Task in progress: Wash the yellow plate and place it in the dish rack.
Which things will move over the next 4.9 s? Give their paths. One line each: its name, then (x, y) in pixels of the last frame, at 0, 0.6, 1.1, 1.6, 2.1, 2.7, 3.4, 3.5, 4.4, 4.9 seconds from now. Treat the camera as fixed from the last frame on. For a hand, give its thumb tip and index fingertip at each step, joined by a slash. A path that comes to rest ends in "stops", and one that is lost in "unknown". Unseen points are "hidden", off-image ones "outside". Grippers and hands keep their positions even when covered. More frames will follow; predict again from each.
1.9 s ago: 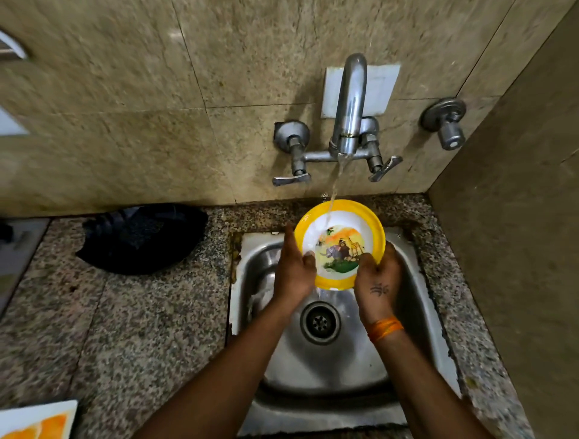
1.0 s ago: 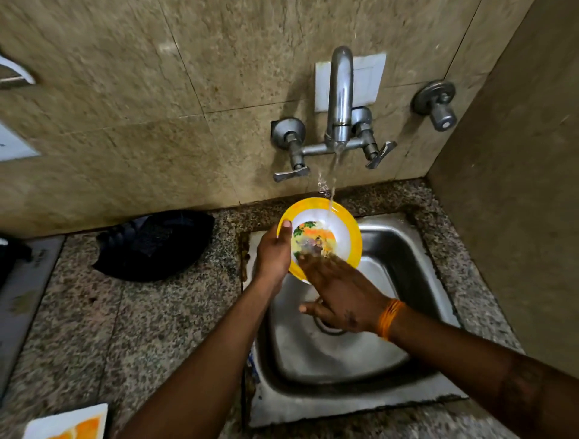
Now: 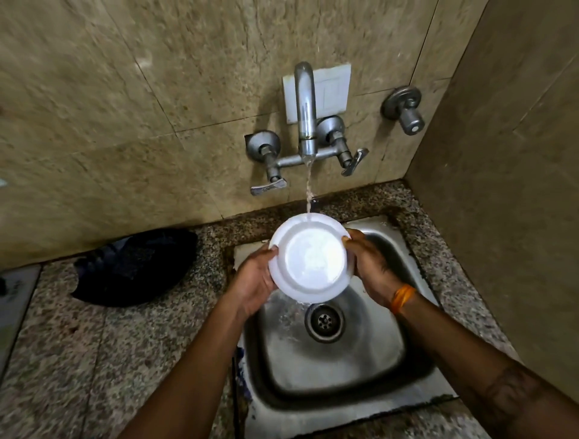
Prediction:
yellow-rimmed round plate with white underside: (311, 258) (305, 247) (315, 264) (332, 241) (321, 242) (299, 242) (295, 223) (310, 242) (297, 278) (268, 293)
left hand: (277, 250)/(286, 245) (291, 244)/(297, 235) (302, 239)/(311, 239) (312, 184)/(309, 205) (293, 206)/(300, 215) (265, 226)/(277, 229) (266, 231)/(278, 224) (272, 240)/(287, 233) (266, 268)/(270, 260) (224, 300)/(234, 294)
right hand: (343, 238)/(333, 234) (297, 249)/(301, 217) (316, 227)/(315, 230) (356, 208)/(347, 236) (356, 206)/(346, 220) (304, 251)/(315, 212) (307, 212)/(321, 201) (317, 193)/(312, 205) (344, 189)/(352, 164) (309, 301)/(301, 294)

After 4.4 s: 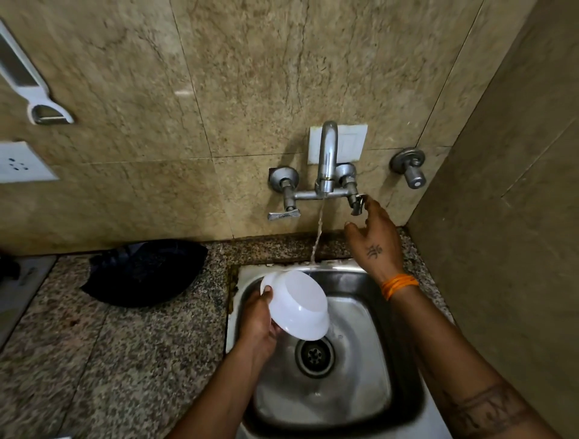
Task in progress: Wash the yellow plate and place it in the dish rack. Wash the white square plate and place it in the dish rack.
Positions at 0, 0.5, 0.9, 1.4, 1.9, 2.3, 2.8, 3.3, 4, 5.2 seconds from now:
yellow-rimmed round plate with white underside: (296, 304) (266, 314) (118, 286) outside outside outside outside outside outside hidden
white square plate: outside outside outside outside outside outside outside outside outside (304, 278)
left hand: (270, 288)/(274, 281) (226, 312)/(236, 309) (46, 322)/(42, 314) outside outside outside outside outside outside (282, 299)/(278, 285)
right hand: (350, 226)/(360, 205) (305, 326)/(298, 318) (153, 284)/(145, 276) outside outside outside outside outside (61, 405)/(47, 416) (356, 197)/(360, 209)

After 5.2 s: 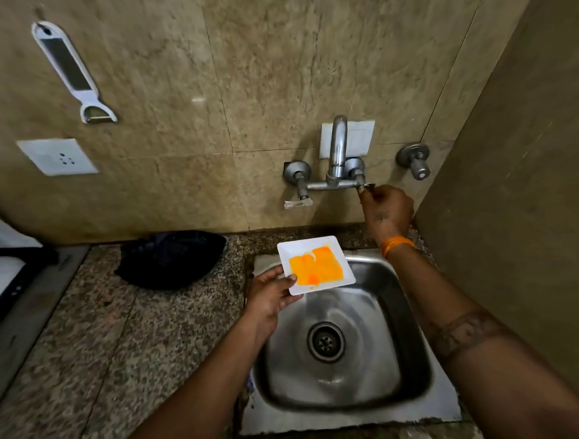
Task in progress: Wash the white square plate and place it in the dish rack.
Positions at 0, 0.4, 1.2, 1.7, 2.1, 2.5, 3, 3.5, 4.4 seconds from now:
white square plate: (316, 265) (325, 252) (321, 247) (335, 253) (334, 252) (334, 244) (330, 252) (328, 261) (318, 278)
left hand: (296, 280)/(293, 268) (306, 270)/(304, 259) (306, 265)/(307, 255) (314, 272)/(319, 261) (310, 270)/(313, 259) (313, 267)/(315, 255) (313, 274)/(313, 263) (312, 279)/(312, 267) (295, 275)/(304, 280)
right hand: (363, 188)/(368, 200) (371, 192)/(365, 201) (316, 291)/(334, 251) (323, 280)/(331, 235) (334, 287)/(341, 242) (323, 299)/(326, 259) (327, 298)/(334, 263) (327, 300)/(324, 270) (325, 292)/(319, 283)

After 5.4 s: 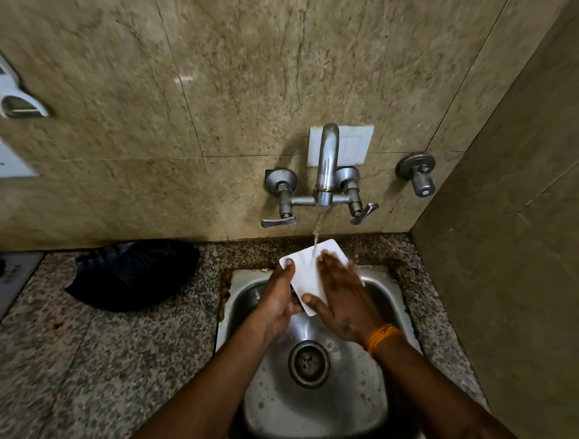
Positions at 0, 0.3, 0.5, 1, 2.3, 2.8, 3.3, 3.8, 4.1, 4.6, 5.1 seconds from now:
white square plate: (317, 275) (316, 284) (313, 282) (313, 281) (313, 283) (320, 298) (338, 269) (313, 269) (319, 259) (302, 274) (312, 290)
left hand: (288, 262)/(304, 267) (279, 263)/(303, 276) (279, 257)/(299, 268) (279, 246)/(282, 253) (301, 317)/(288, 283) (307, 267)/(307, 261) (321, 267)/(323, 256) (291, 255)/(311, 263) (291, 247)/(311, 257) (275, 253)/(290, 264) (293, 249)/(303, 270)
right hand: (298, 303)/(310, 261) (293, 304)/(304, 262) (303, 286)/(321, 250) (335, 268)/(336, 253) (332, 291)/(333, 273) (346, 297)/(340, 284) (359, 268)/(357, 255) (303, 262)/(344, 234) (301, 265)/(321, 240) (299, 312)/(303, 271) (318, 322)/(322, 281)

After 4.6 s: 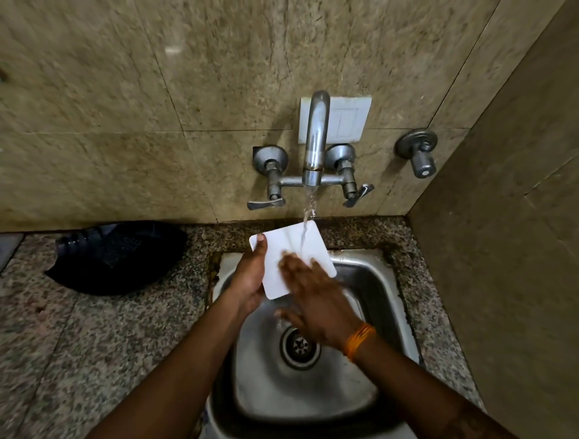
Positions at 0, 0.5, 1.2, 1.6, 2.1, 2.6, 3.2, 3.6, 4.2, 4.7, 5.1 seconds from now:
white square plate: (292, 258) (303, 275) (310, 296) (306, 274) (302, 280) (316, 261) (319, 266) (300, 241) (283, 240) (286, 258) (314, 251)
left hand: (265, 236)/(281, 248) (283, 233)/(295, 254) (291, 293)/(298, 279) (290, 288)/(296, 270) (286, 273)/(298, 258) (343, 244)/(329, 218) (285, 243)/(292, 247) (271, 233)/(280, 235) (254, 242)/(271, 244) (254, 257)/(265, 258) (291, 237)/(299, 241)
right hand: (289, 297)/(294, 255) (308, 307)/(313, 266) (339, 279)/(331, 274) (281, 297)/(289, 256) (319, 258)/(317, 241) (343, 263)/(334, 251) (347, 253)/(343, 245) (279, 272)/(288, 236) (273, 280)/(293, 243) (287, 266)/(307, 227) (340, 269)/(335, 243)

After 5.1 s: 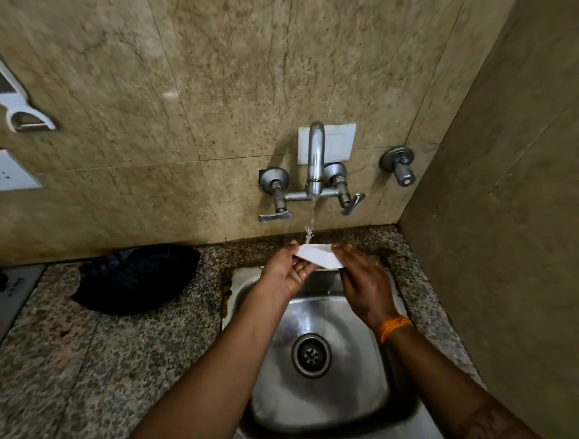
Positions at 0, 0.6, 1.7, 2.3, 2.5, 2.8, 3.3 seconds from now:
white square plate: (318, 255) (294, 277) (276, 301) outside outside outside outside
left hand: (298, 245)/(304, 248) (271, 285)/(278, 277) (239, 314)/(246, 289) outside outside outside outside
right hand: (343, 270)/(337, 246) (317, 261)/(315, 257) (299, 291)/(291, 274) (25, 316)/outside outside outside outside

